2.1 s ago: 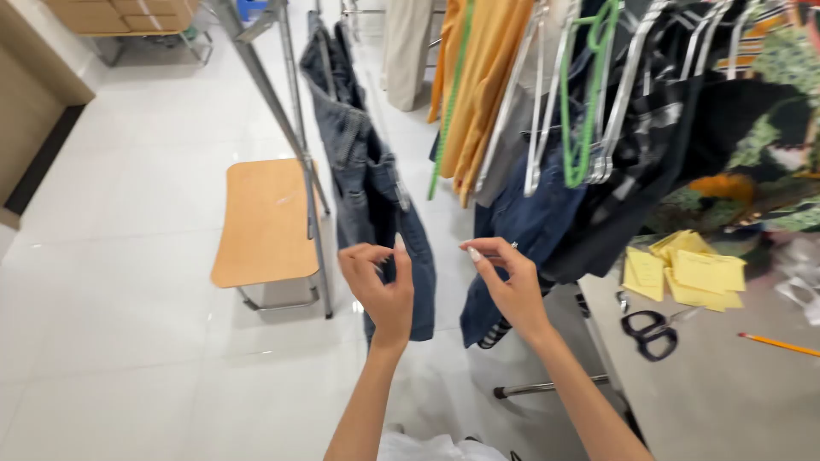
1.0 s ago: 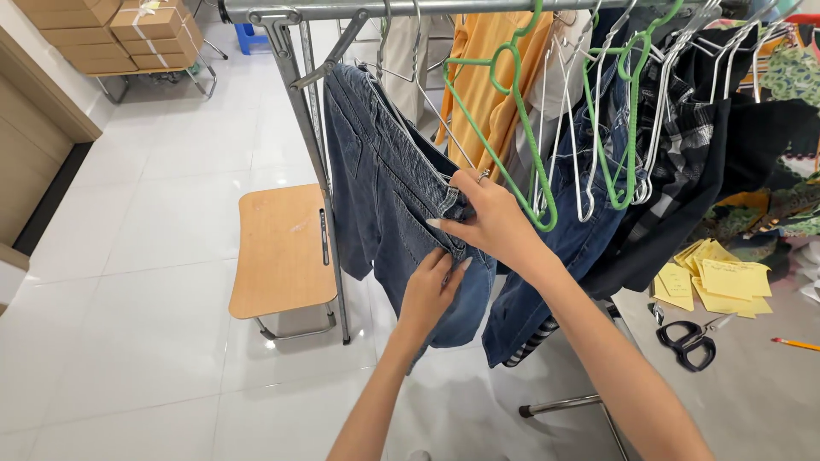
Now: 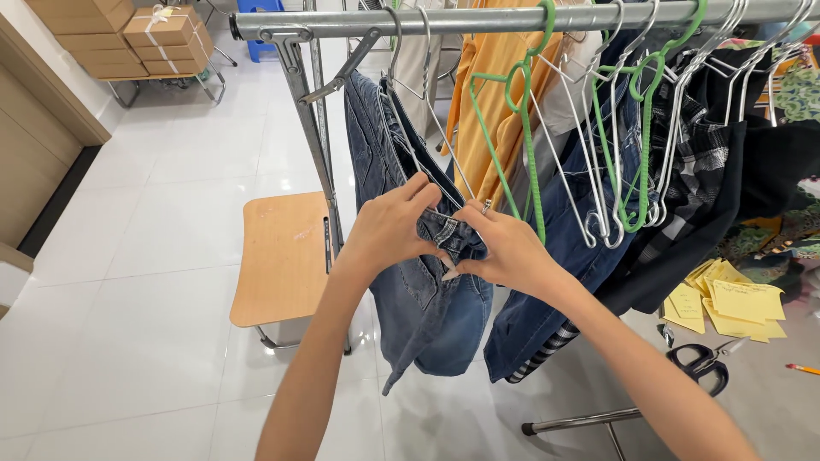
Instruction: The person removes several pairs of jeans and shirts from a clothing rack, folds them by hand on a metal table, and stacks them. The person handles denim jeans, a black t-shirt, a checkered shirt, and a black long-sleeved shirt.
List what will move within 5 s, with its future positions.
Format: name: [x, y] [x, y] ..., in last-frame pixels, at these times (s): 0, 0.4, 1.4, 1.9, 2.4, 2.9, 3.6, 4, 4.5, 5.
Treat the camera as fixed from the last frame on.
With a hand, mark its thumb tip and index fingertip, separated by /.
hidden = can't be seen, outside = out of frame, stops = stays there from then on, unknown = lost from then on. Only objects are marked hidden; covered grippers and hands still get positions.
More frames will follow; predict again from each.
dark blue-grey jeans: [404, 262] [407, 262] [414, 279] [445, 354] [496, 395] outside outside outside outside outside
left hand: [446, 265]/[429, 213] [449, 240]/[433, 203] [454, 186]/[432, 159] [443, 270]/[440, 264] [540, 351]/[536, 316] [641, 458]/[647, 441] outside outside outside outside
right hand: [454, 274]/[455, 222] [453, 263]/[456, 243] [446, 290]/[464, 281] [442, 262]/[452, 266] [539, 317]/[538, 321] outside/[705, 454] outside outside outside outside

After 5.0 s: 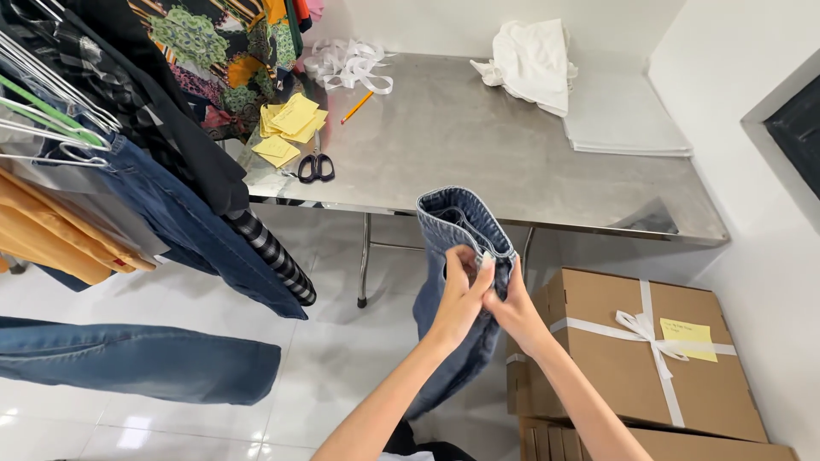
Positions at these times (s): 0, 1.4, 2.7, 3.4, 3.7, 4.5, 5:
dark blue-grey jeans: [455, 301] [493, 182] [521, 161] [526, 137] [524, 148] [535, 119] [522, 136]
left hand: [489, 258]/[477, 256] [460, 89]/[480, 128] [489, 95]/[484, 102] [493, 94]/[469, 115] [498, 168]/[480, 178] [511, 74]/[505, 86] [494, 107]/[481, 111]
right hand: [478, 287]/[493, 244] [551, 159]/[544, 172] [563, 114]/[565, 120] [561, 150]/[562, 166] [554, 178]/[553, 193] [575, 82]/[575, 88] [540, 112]/[550, 113]

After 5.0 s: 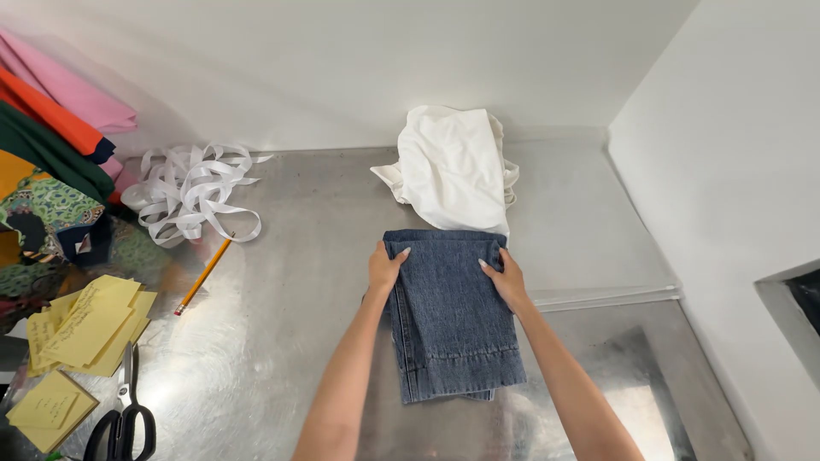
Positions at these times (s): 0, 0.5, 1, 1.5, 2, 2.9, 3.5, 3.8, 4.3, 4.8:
dark blue-grey jeans: [451, 314] [452, 306] [447, 304] [454, 278] [450, 282] [455, 319] stops
left hand: [409, 247]/[394, 245] [382, 265]/[378, 248] [396, 339]/[429, 319] [419, 263]/[400, 253] [443, 276]/[438, 262] outside unknown
right hand: [475, 260]/[491, 247] [510, 327]/[522, 333] [505, 315]/[486, 310] [490, 260]/[507, 259] [454, 278]/[458, 252] outside outside unknown

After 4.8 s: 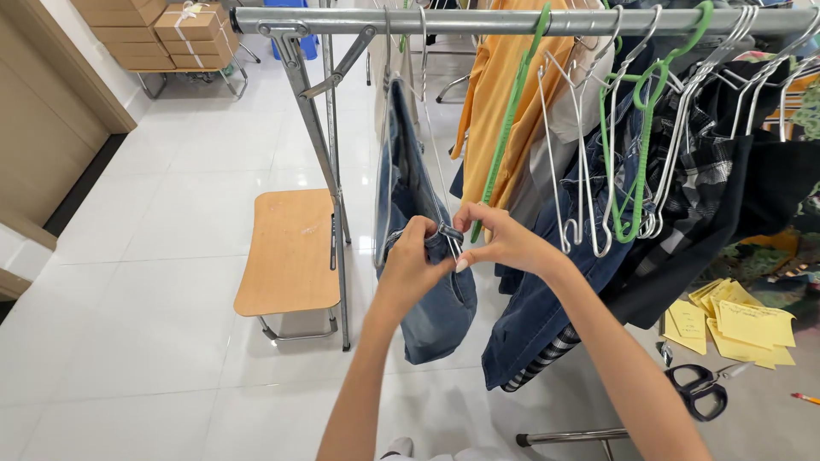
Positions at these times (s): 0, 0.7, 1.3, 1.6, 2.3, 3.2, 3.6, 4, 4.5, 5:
lighter blue jeans: [423, 262] [440, 280] [446, 320] [487, 357] outside outside outside outside outside outside
left hand: [459, 266]/[433, 236] [482, 256]/[462, 262] [483, 239]/[485, 259] [525, 285]/[538, 286] [536, 331]/[546, 330] outside outside outside outside outside
right hand: [452, 269]/[460, 233] [469, 254]/[489, 259] [474, 297]/[492, 259] [533, 307]/[539, 295] outside outside outside outside outside outside

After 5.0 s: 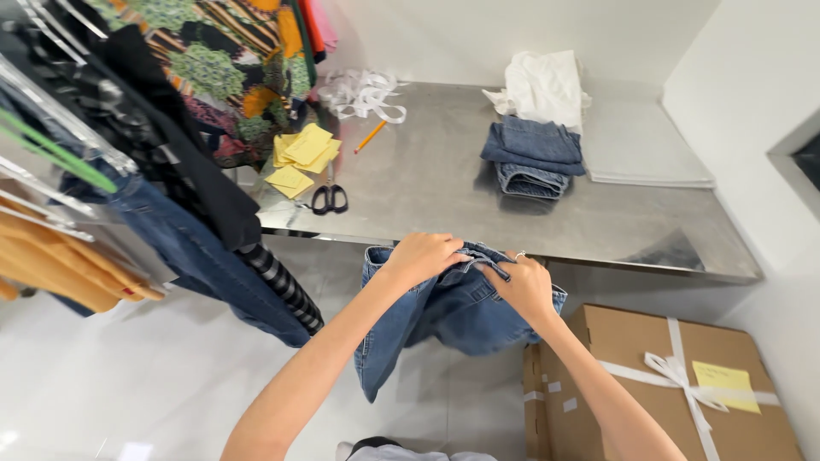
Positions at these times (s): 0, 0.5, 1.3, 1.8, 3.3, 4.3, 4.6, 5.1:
lighter blue jeans: [448, 307] [467, 330] [479, 319] [530, 311] [501, 330] [509, 275] [506, 264] [530, 180]
left hand: [463, 256]/[453, 253] [454, 278]/[441, 294] [501, 259]/[502, 273] [473, 337]/[483, 265] [466, 274]/[444, 233] [426, 222]/[455, 251] [445, 196]/[465, 225] unknown
right hand: [481, 271]/[497, 273] [471, 260]/[481, 267] [515, 293]/[522, 260] [595, 251]/[595, 228] [506, 302]/[514, 305] [555, 252]/[561, 254] [567, 297]/[571, 297] [553, 176]/[559, 185]

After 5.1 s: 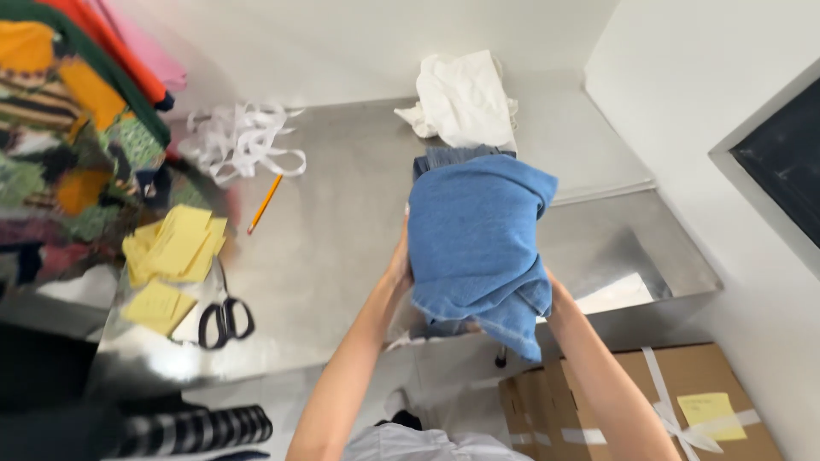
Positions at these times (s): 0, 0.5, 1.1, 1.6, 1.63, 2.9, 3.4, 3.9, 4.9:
dark blue-grey jeans: [455, 156] [455, 156] [455, 156] [455, 156] [455, 156] [455, 156] [453, 284] [456, 276] [435, 273]
lighter blue jeans: [478, 243] [475, 177] [469, 193] [477, 178] [475, 178] [472, 192] [477, 185] [481, 184] [455, 182]
right hand: [506, 243]/[513, 244] [502, 173]/[509, 179] [511, 170]/[518, 176] [505, 143]/[516, 125] [495, 148]/[504, 127] [520, 172]/[544, 157] [521, 166]/[528, 190] [543, 173]/[552, 178] [489, 187]/[495, 193]

